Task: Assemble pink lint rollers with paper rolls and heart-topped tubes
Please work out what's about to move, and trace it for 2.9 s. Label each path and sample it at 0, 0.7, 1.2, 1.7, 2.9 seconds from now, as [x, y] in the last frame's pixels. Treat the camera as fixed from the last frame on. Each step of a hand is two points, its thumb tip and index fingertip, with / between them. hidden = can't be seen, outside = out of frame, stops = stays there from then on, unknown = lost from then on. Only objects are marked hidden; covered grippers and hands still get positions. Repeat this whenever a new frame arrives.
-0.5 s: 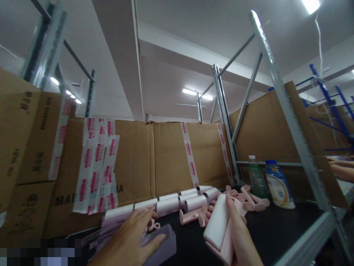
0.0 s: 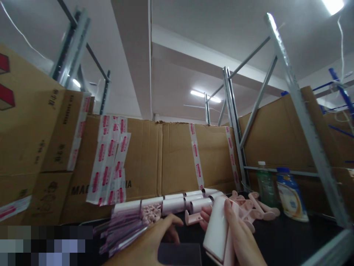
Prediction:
white paper roll: [217, 228] [184, 234] [181, 224] [187, 201] [152, 220]
pink roller frame: [231, 236] [200, 237] [197, 225] [201, 208] [165, 217]
translucent purple roller cover: [180, 255] outside stops
left hand: outside/[183, 230] [157, 206]/[159, 213] [152, 204]/[155, 210] [145, 253]/[146, 248] [160, 205]/[164, 189]
right hand: [219, 201]/[212, 204] [160, 212]/[170, 222] [161, 207]/[172, 216] [173, 181]/[179, 191] [155, 187]/[151, 193]

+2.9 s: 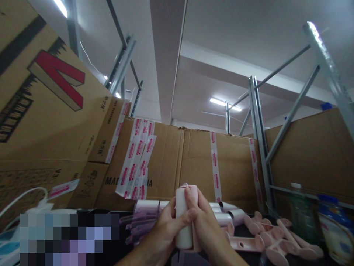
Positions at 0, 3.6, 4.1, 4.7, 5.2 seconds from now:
white paper roll: [183, 219] [191, 228] [207, 245] [181, 237] [152, 234]
pink roller frame: [195, 219] [207, 230] [212, 228] [188, 231] [168, 213]
clear pink tube handle: hidden [244, 227] [213, 200] [181, 185] [165, 184]
left hand: [194, 206]/[191, 192] [208, 210]/[204, 213] [184, 193]/[185, 200] [192, 199]/[188, 194] [172, 182]/[171, 189]
right hand: [187, 188]/[180, 193] [242, 221]/[239, 229] [212, 193]/[217, 201] [178, 182]/[183, 189] [176, 228]/[177, 224]

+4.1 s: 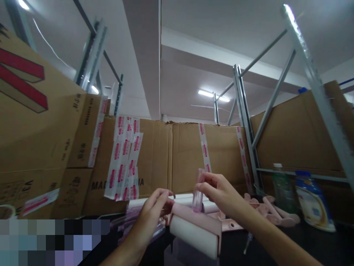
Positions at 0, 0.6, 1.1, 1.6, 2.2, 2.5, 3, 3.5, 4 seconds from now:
white paper roll: [194, 236] [167, 233] [137, 236] [124, 211] [128, 216] [131, 217] [132, 223] stops
pink roller frame: [197, 219] [175, 226] [154, 212] [136, 200] [142, 204] [145, 204] [148, 209] stops
clear pink tube handle: [199, 191] [165, 181] [150, 183] [163, 198] [175, 211] [181, 214] [189, 217] stops
pink heart-topped cap: hidden hidden hidden [178, 204] [189, 205] [195, 207] [198, 215] stops
left hand: [170, 189]/[172, 196] [178, 194]/[175, 189] [157, 180]/[157, 186] [172, 198]/[171, 203] [183, 216]/[183, 212] [189, 220]/[185, 217] [197, 227]/[190, 220] stops
right hand: [197, 185]/[202, 192] [162, 179]/[168, 185] [169, 223]/[170, 219] [177, 210]/[179, 209] [186, 208]/[190, 204] [189, 200]/[194, 210] [198, 200]/[192, 208] [202, 202]/[199, 196] [200, 203]/[198, 196]

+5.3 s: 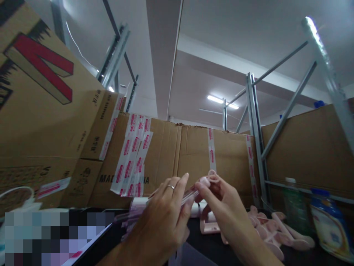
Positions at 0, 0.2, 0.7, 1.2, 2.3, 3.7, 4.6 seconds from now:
white paper roll: [187, 240] [196, 244] [199, 252] [199, 256] [200, 257] outside [192, 260]
pink roller frame: [194, 222] [201, 225] [203, 234] [202, 238] [204, 241] [203, 261] [193, 240]
translucent purple roller cover: [192, 256] [192, 256] [192, 256] [192, 256] [192, 256] outside [193, 263]
clear pink tube handle: [189, 196] [201, 201] [200, 211] [199, 215] [201, 217] [206, 232] [198, 217]
pink heart-topped cap: [209, 179] [208, 169] [205, 177] [203, 179] [203, 180] [204, 192] [195, 187]
left hand: [188, 199]/[193, 179] [175, 187]/[183, 175] [175, 189]/[181, 185] [176, 189]/[181, 186] [194, 220]/[191, 206] outside/[192, 253] [168, 200]/[166, 202]
right hand: [197, 182]/[200, 189] [201, 174]/[203, 182] [199, 184]/[202, 193] [198, 187]/[200, 195] [197, 190]/[201, 195] [199, 204]/[204, 211] [192, 199]/[194, 203]

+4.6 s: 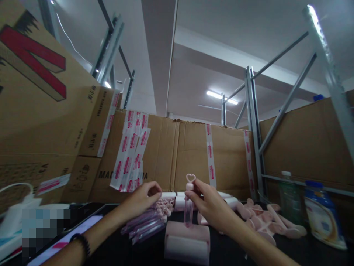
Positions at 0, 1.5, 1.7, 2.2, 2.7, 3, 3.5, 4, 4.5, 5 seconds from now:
white paper roll: [187, 250] [183, 226] stops
pink roller frame: [188, 231] [183, 213] stops
translucent purple roller cover: [187, 252] [183, 228] stops
clear pink tube handle: [189, 209] [184, 193] stops
white paper roll: hidden [212, 207] [214, 208] [211, 198] [190, 227] [182, 238] [184, 236] [195, 234] [208, 228] [214, 228]
translucent purple roller cover: hidden [212, 208] [214, 208] [210, 199] [189, 227] [181, 239] [182, 237] [191, 234] [180, 238] [175, 231]
round pink end cap: hidden hidden hidden hidden hidden hidden hidden hidden [175, 257] [183, 256]
left hand: [165, 195]/[163, 196] [155, 227]/[161, 222] [155, 227]/[161, 222] [167, 197]/[166, 203] [192, 214]/[187, 196] [190, 219]/[189, 196] [189, 218]/[188, 199] [189, 229]/[187, 207] [188, 225]/[188, 198] [182, 219]/[184, 196]
right hand: [187, 193]/[189, 196] [202, 197]/[204, 197] [208, 205]/[210, 204] [207, 191]/[210, 192] [193, 212]/[197, 214] [197, 222]/[201, 226] [197, 221]/[200, 217] [198, 217]/[199, 213] [211, 212]/[216, 212] [214, 215]/[217, 214]

